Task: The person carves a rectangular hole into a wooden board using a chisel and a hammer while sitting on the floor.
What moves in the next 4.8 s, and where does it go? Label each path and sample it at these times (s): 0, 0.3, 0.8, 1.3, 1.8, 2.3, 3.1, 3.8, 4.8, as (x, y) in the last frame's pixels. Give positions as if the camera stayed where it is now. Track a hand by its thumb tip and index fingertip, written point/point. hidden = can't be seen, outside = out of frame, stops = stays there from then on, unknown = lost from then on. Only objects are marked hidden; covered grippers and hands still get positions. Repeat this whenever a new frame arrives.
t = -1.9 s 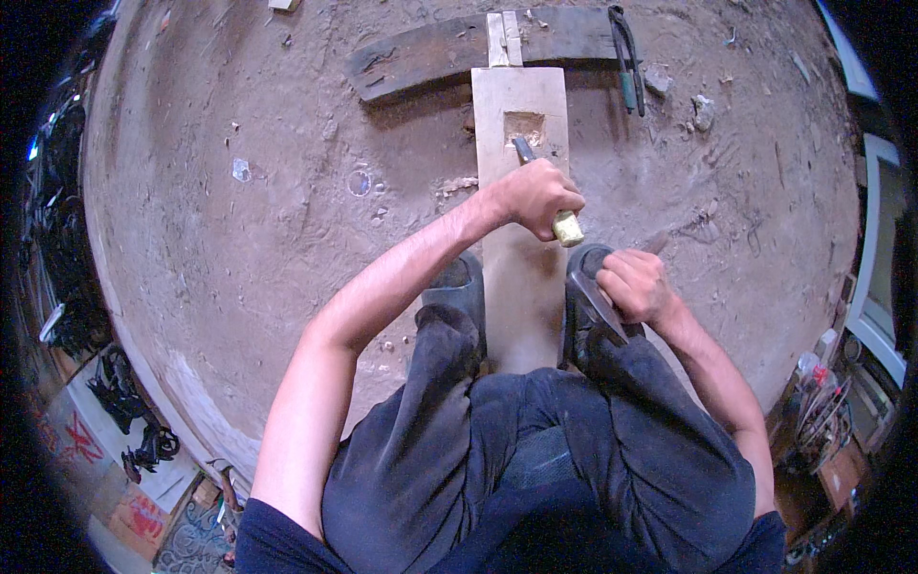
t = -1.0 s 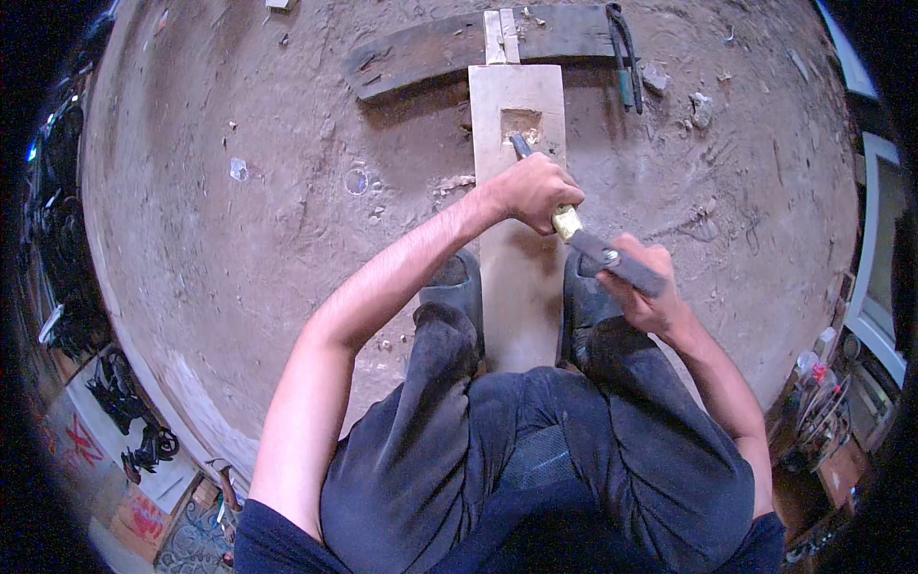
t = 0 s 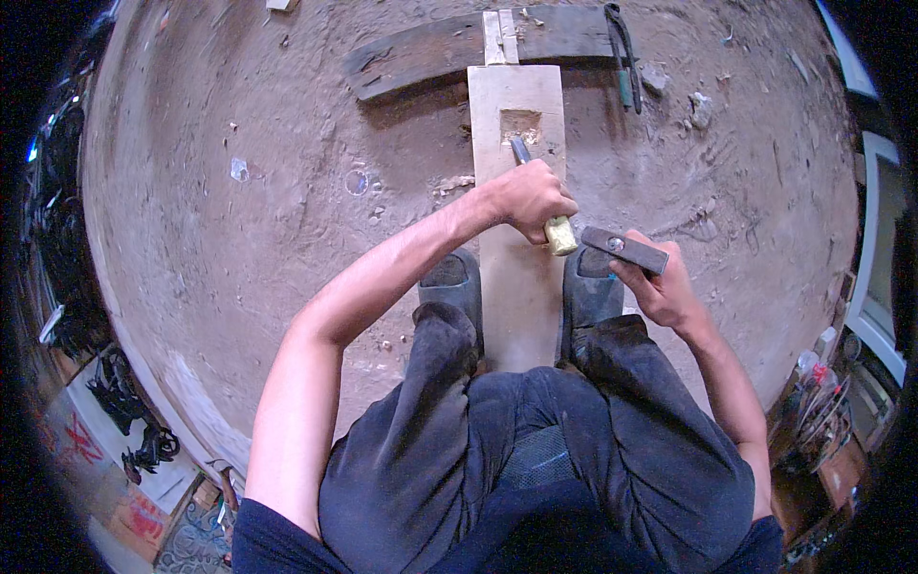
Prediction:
chisel with yellow handle: (542, 199) (553, 192) (555, 187) (555, 183) (550, 198) (552, 196) (534, 193) (536, 196) (455, 96)
hammer with wooden handle: (630, 254) (647, 241) (648, 280) (624, 285) (624, 266) (603, 263) (596, 254) (592, 246) (599, 230)
left hand: (544, 228)/(553, 215) (555, 221)/(560, 205) (563, 213)/(561, 196) (565, 204)/(557, 188) (555, 230)/(558, 214) (551, 230)/(558, 213) (546, 224)/(557, 215) (544, 230)/(556, 221) (459, 67)/(452, 95)
right hand: (611, 266)/(619, 260) (623, 247)/(625, 247) (612, 264)/(631, 260) (605, 276)/(616, 265) (593, 268)/(614, 256) (587, 270)/(609, 260) (581, 251)/(578, 255) (576, 243)/(583, 264) (584, 220)/(584, 236)

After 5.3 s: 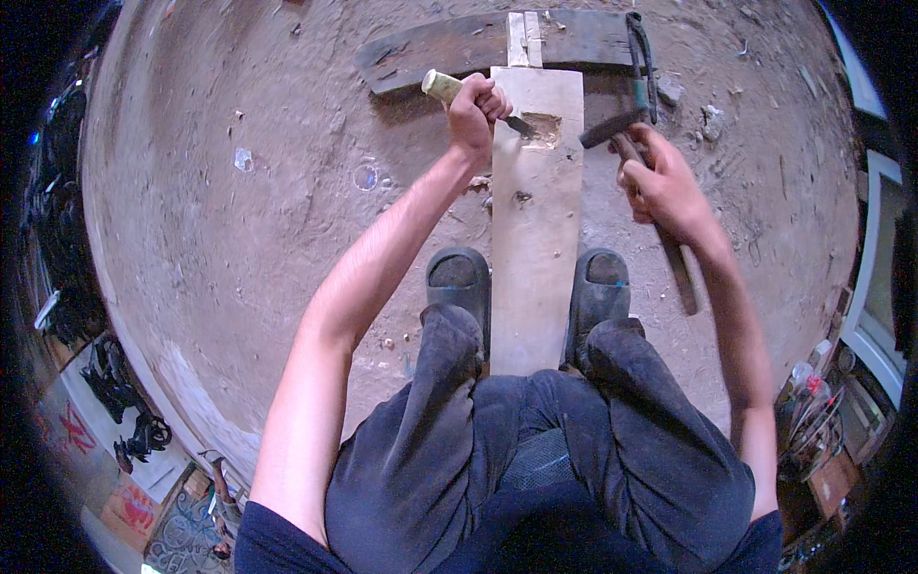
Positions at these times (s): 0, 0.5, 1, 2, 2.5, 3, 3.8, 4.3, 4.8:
chisel with yellow handle: (473, 100) (471, 94) (494, 89) (547, 71) (556, 82) (555, 71) (569, 68) stops
hammer with wooden handle: (648, 198) (505, 83) (547, 93) (655, 84) (634, 79) (682, 70) (697, 73) (680, 71) (663, 74)
left hand: (486, 78)/(476, 101) (491, 76)/(494, 85) (520, 74)/(531, 78) (576, 61)/(555, 73) (596, 64)/(580, 78) (586, 62)/(572, 78) (596, 50)/(581, 55) (586, 47)/(577, 56) (593, 50)/(582, 59)
right hand: (625, 163)/(618, 141) (467, 89)/(449, 59) (506, 95)/(505, 101) (632, 86)/(613, 76) (602, 49)/(604, 51) (625, 23)/(637, 42) (663, 4)/(655, 13) (638, 13)/(642, 31) (631, 13)/(630, 28)

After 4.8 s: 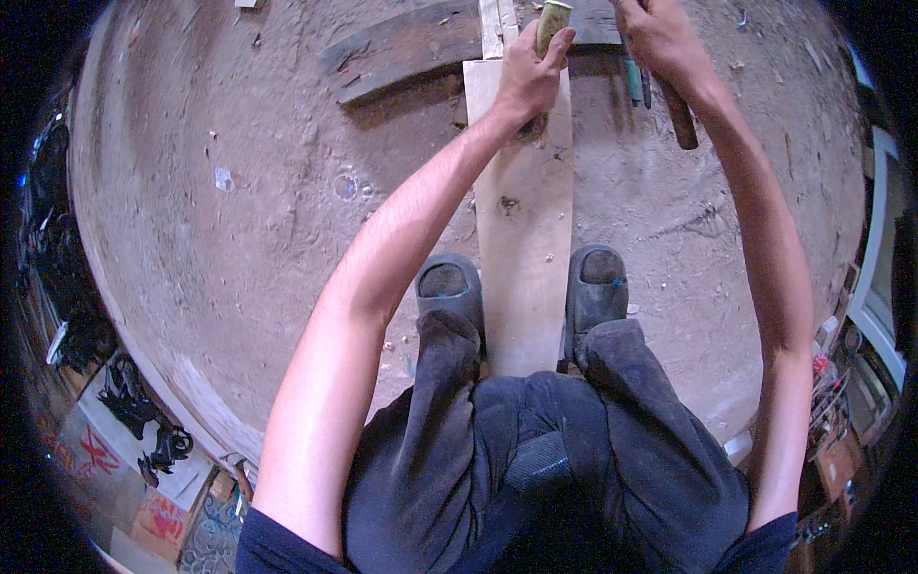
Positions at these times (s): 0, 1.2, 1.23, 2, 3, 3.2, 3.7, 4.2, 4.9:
chisel with yellow handle: (545, 55) (537, 50) (537, 50) (539, 53) (478, 90) (517, 135) (544, 244) (550, 236) (548, 233)
hammer with wooden handle: (657, 57) (622, 23) (637, 21) (668, 57) (647, 182) (634, 205) (630, 207) (635, 209) (656, 248)
left hand: (574, 32)/(563, 42) (567, 25)/(555, 42) (564, 25)/(553, 41) (556, 52)/(552, 41) (506, 94)/(499, 90) (538, 153)/(542, 141) (553, 260)/(580, 254) (559, 251)/(576, 246) (553, 246)/(572, 238)
right hand: outside/(616, 5) outside outside outside (647, 193)/(655, 177) (635, 212)/(642, 201) (626, 216)/(630, 195) (632, 215)/(641, 202) outside

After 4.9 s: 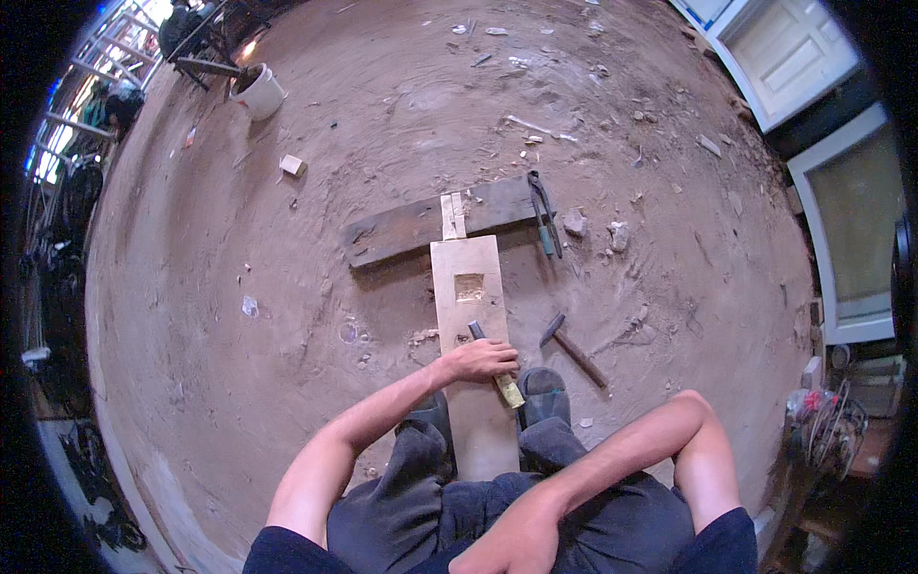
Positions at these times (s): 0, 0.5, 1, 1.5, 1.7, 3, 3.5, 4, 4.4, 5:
right hand: outside outside outside outside outside outside (478, 511)/(473, 504) (520, 431)/(517, 429) (509, 432)/(518, 430) (536, 422)/(537, 421)

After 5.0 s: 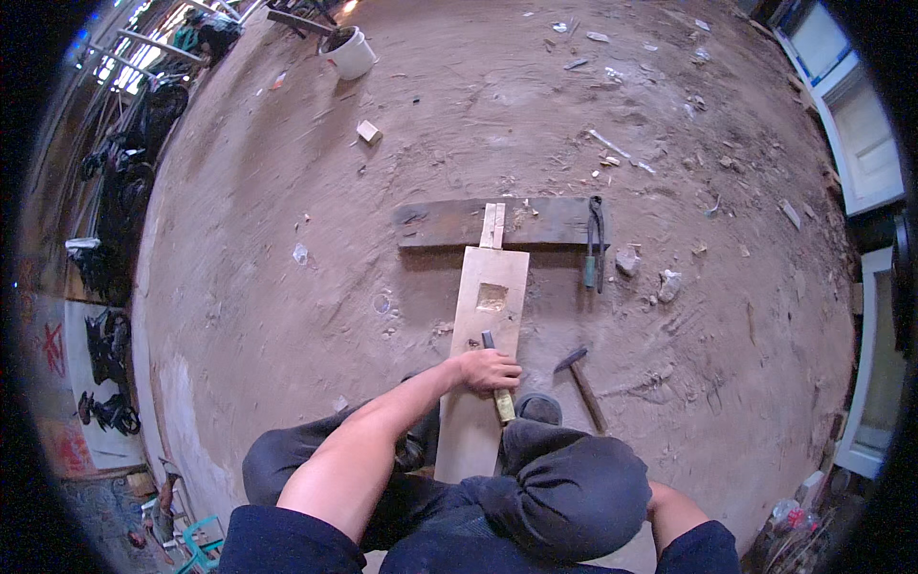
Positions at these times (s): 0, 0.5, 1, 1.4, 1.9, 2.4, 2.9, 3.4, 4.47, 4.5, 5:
chisel with yellow handle: (498, 376) (491, 371) (490, 378) (495, 377) (496, 375) (502, 377) (517, 376) (520, 360) (489, 285) stops
hammer with wooden handle: (584, 389) (584, 389) (584, 389) (584, 389) (584, 389) (585, 384) (596, 374) (616, 348) (597, 264) (597, 261) (528, 253)
left hand: (498, 390)/(512, 383) (496, 385)/(510, 378) (489, 391)/(505, 382) (491, 389)/(511, 380) (491, 385)/(512, 376) (509, 391)/(517, 381) (517, 388)/(526, 380) (511, 367)/(524, 364) (501, 302)/(497, 291) stops
right hand: (524, 441)/(526, 441) (530, 437)/(533, 436) (591, 474)/(593, 473) (584, 483)/(584, 483) (523, 428)/(524, 428) (594, 382)/(605, 372) (590, 382)/(601, 369) (603, 359)/(611, 350) (589, 281)/(604, 285) (588, 274)/(604, 280) (516, 262)/(526, 260)

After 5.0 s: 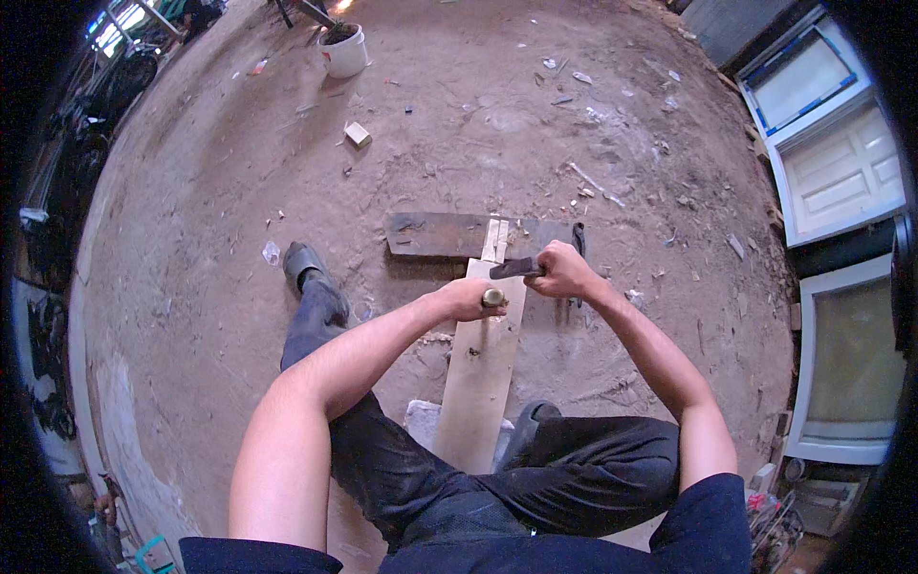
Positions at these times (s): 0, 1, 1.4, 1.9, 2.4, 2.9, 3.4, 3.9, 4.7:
hammer with wooden handle: (538, 268) (531, 280) (532, 283) (528, 287) (535, 286) (534, 288) (533, 293) (536, 295) (536, 302)
right hand: (529, 275)/(536, 274) (525, 289)/(529, 283) (527, 290)/(536, 287) (527, 297)/(536, 293) (532, 294)/(538, 291) (535, 296)/(533, 290) (539, 301)/(539, 297) stops

